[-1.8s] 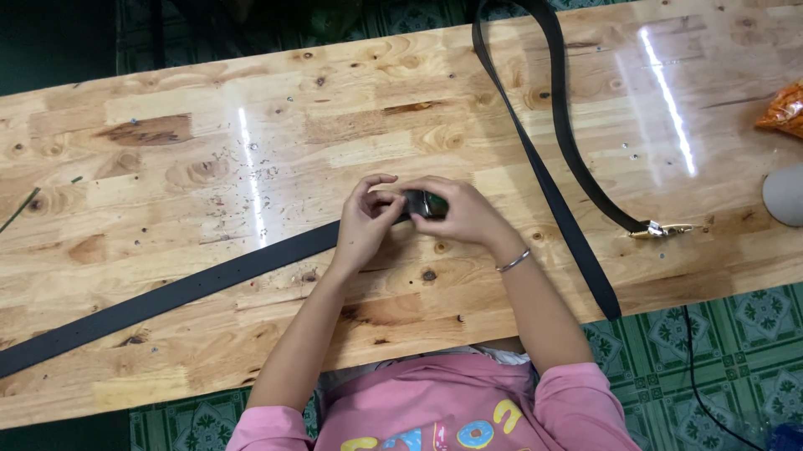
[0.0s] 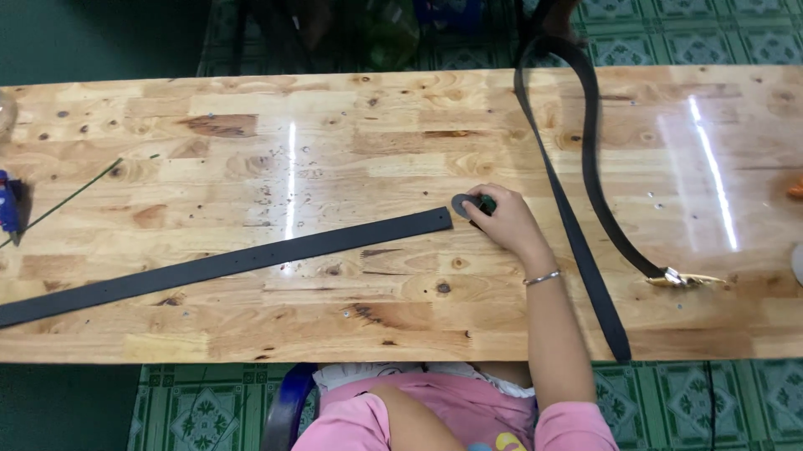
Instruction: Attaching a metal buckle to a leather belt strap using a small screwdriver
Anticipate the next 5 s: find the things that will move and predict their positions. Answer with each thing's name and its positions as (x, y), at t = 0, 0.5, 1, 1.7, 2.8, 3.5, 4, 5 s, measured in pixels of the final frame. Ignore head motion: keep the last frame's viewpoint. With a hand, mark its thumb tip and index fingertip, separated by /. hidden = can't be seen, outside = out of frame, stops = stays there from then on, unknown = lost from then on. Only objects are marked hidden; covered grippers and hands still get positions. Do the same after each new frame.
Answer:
metal buckle with leather tab: (469, 207) (462, 214) (468, 212) (468, 220) (459, 235) (460, 240) (458, 227) (464, 240)
small green screwdriver: (486, 204) (478, 212) (488, 210) (485, 213) (469, 216) stops
right hand: (465, 206)/(464, 200) (456, 212)/(456, 203) (465, 215)/(465, 209) (459, 219)/(460, 208) (443, 219)/(438, 215) stops

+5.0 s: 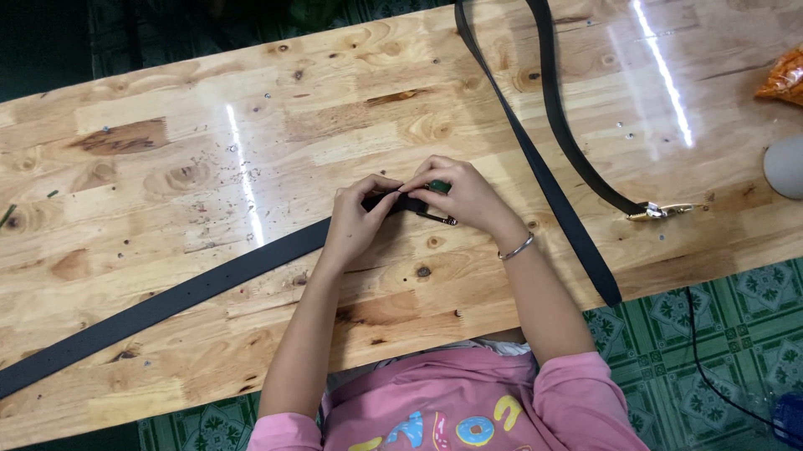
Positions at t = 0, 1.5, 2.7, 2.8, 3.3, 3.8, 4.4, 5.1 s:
black leather belt strap with punched holes: (207, 284) (204, 286) (199, 287) (193, 291) (197, 284) (194, 287) (186, 286) (189, 292)
metal buckle with leather tab: (434, 210) (434, 188) (429, 186) (429, 187) (428, 186) (428, 189) (436, 206) (411, 172)
small green screwdriver: (438, 187) (441, 183) (438, 180) (437, 182) (436, 178) (439, 178) (406, 164) (429, 194)
left hand: (400, 194)/(406, 181) (398, 198)/(399, 187) (392, 191)/(402, 184) (394, 191)/(401, 184) (401, 193)/(407, 186) (399, 201)/(403, 192) (401, 206)/(403, 198) (388, 184)/(397, 180)
right hand: (409, 198)/(406, 190) (411, 208)/(403, 171) (406, 199)/(398, 180) (405, 199)/(398, 178) (404, 196)/(396, 177) (409, 189)/(400, 172) (384, 178)/(381, 166) (392, 193)/(392, 187)

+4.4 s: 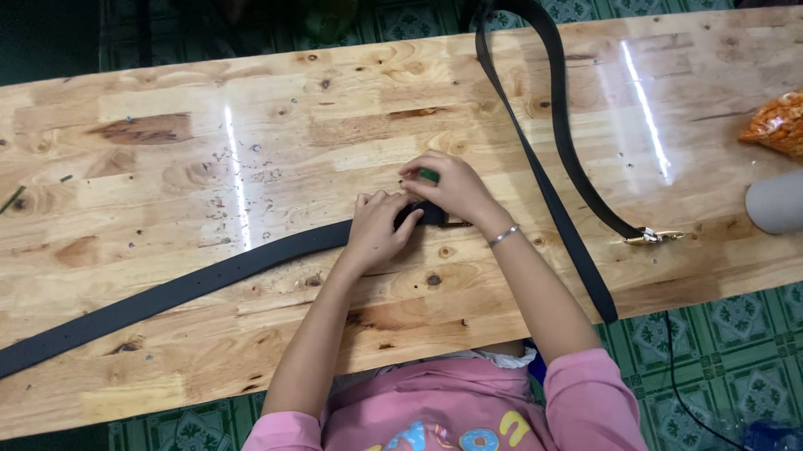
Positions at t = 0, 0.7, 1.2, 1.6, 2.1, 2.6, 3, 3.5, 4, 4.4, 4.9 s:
black leather belt strap with punched holes: (205, 279) (209, 285) (218, 281) (224, 278) (231, 275) (228, 272) (209, 277) (222, 272) (214, 281) (199, 288) (191, 293)
metal buckle with leather tab: (452, 218) (433, 183) (443, 183) (445, 183) (451, 194) stops
small green screwdriver: (428, 175) (451, 205) (451, 213) (452, 214) (459, 200) (459, 197) (461, 196) (458, 193) hidden hidden hidden
left hand: (419, 215)/(420, 208) (411, 193)/(417, 190) (416, 194)/(421, 193) (419, 197)/(421, 191) (421, 198)/(420, 194) stops
right hand: (406, 188)/(404, 176) (415, 201)/(417, 196) (423, 200)/(418, 190) (429, 199)/(421, 177) (423, 201)/(421, 178) (425, 213)/(419, 185) (424, 201)/(418, 186) (427, 199)/(421, 186) (408, 391)/(375, 389) (478, 333)/(451, 335) (483, 345)/(472, 344)

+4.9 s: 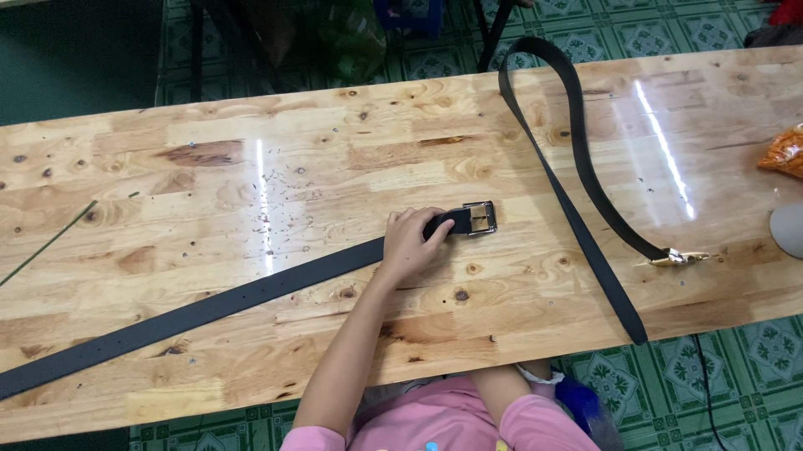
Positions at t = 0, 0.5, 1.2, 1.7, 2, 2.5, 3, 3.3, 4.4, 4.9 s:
black leather belt strap with punched holes: (238, 299) (237, 302) (243, 301) (243, 301) (251, 299) (251, 296) (259, 294) (261, 293) (275, 285) (277, 288)
left hand: (451, 222)/(447, 216) (451, 224)/(447, 218) (450, 225)/(445, 218) (448, 227)/(447, 222) (447, 225)/(450, 220) (445, 224)/(447, 221) (445, 225)/(447, 221) (443, 226)/(447, 221) (445, 227)/(441, 224) (436, 227)/(431, 213)
right hand: (507, 373)/(495, 372) (455, 396)/(453, 392) (403, 406)/(405, 397) (449, 228)/(443, 220) (451, 234)/(444, 227) (454, 228)/(450, 226) (454, 229)/(455, 226) (452, 229)/(456, 225) (461, 234)/(456, 221) (467, 238)/(459, 221)

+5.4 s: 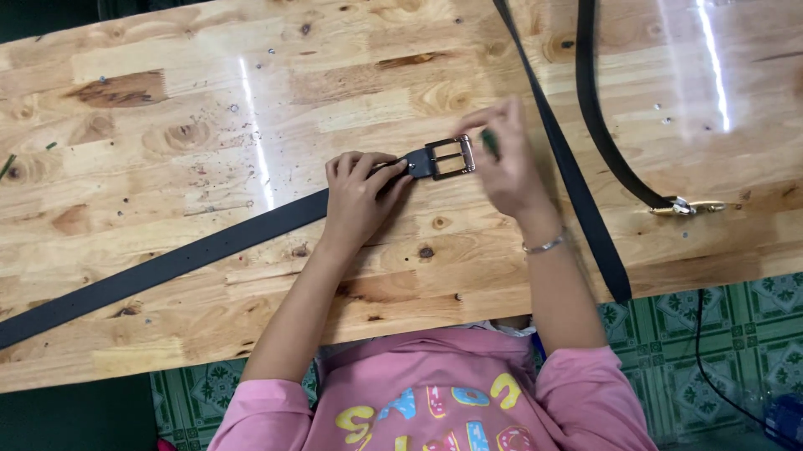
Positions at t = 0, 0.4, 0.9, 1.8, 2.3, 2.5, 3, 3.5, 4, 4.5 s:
small green screwdriver: (489, 144) (443, 151) (441, 156) (442, 148) (439, 153) (437, 156) (421, 145) (431, 146) (431, 140) (437, 149)
right hand: (460, 155)/(454, 140) (437, 155)/(435, 145) (447, 159)/(442, 148) (440, 152)/(444, 143) (434, 154)/(437, 146) (423, 158)/(424, 144) (430, 141)/(421, 114) (434, 143)/(432, 116) (438, 139)/(434, 106) (439, 141)/(438, 121)

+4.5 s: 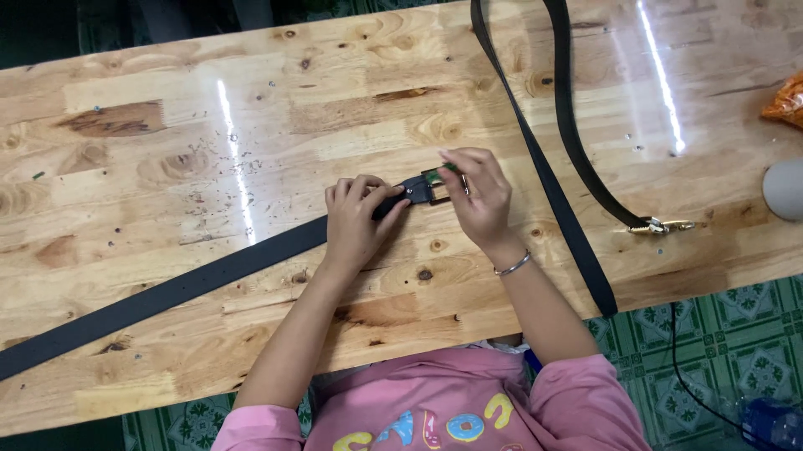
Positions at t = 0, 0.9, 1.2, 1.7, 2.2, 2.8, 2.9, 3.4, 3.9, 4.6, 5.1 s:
right hand: (440, 170)/(439, 151) (431, 178)/(418, 154) (426, 178)/(429, 158) (437, 169)/(430, 141) (434, 175)/(427, 147) (424, 179)/(428, 161) (422, 176)/(421, 150) (438, 168)/(426, 146) (430, 174)/(429, 146) (429, 170)/(420, 142) (436, 173)/(435, 131)

